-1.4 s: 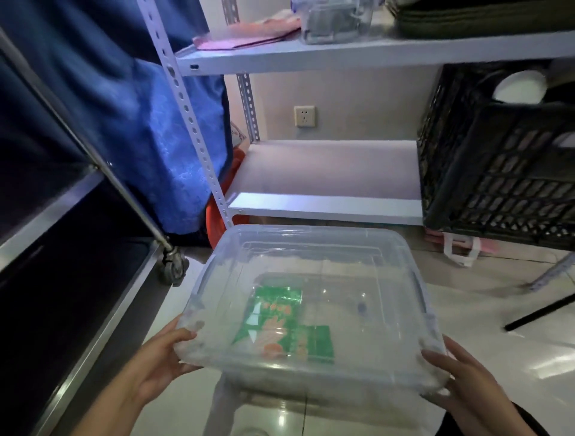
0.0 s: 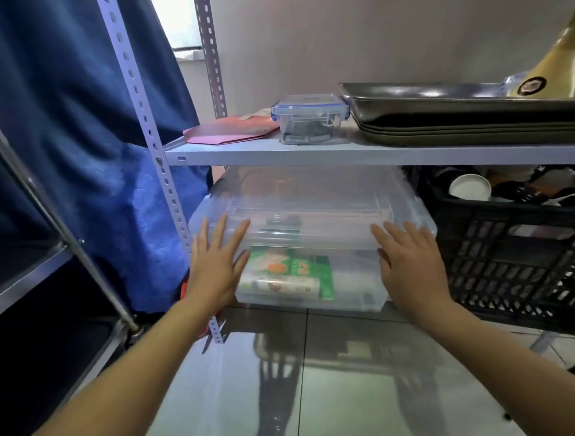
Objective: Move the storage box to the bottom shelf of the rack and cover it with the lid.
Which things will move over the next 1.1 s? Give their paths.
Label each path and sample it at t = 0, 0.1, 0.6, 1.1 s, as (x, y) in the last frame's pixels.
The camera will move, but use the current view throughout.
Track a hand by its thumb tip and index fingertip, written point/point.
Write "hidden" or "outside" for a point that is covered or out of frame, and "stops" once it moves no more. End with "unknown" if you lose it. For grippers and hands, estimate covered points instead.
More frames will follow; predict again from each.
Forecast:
clear plastic storage box with lid: (312, 236) (311, 234) (312, 223) (312, 220)
left hand: (245, 248)/(239, 218) (259, 250)/(247, 215) (259, 234)/(255, 191) (264, 242)/(257, 192)
right hand: (381, 256)/(379, 229) (357, 264)/(374, 224) (348, 231)/(369, 194) (343, 240)/(368, 199)

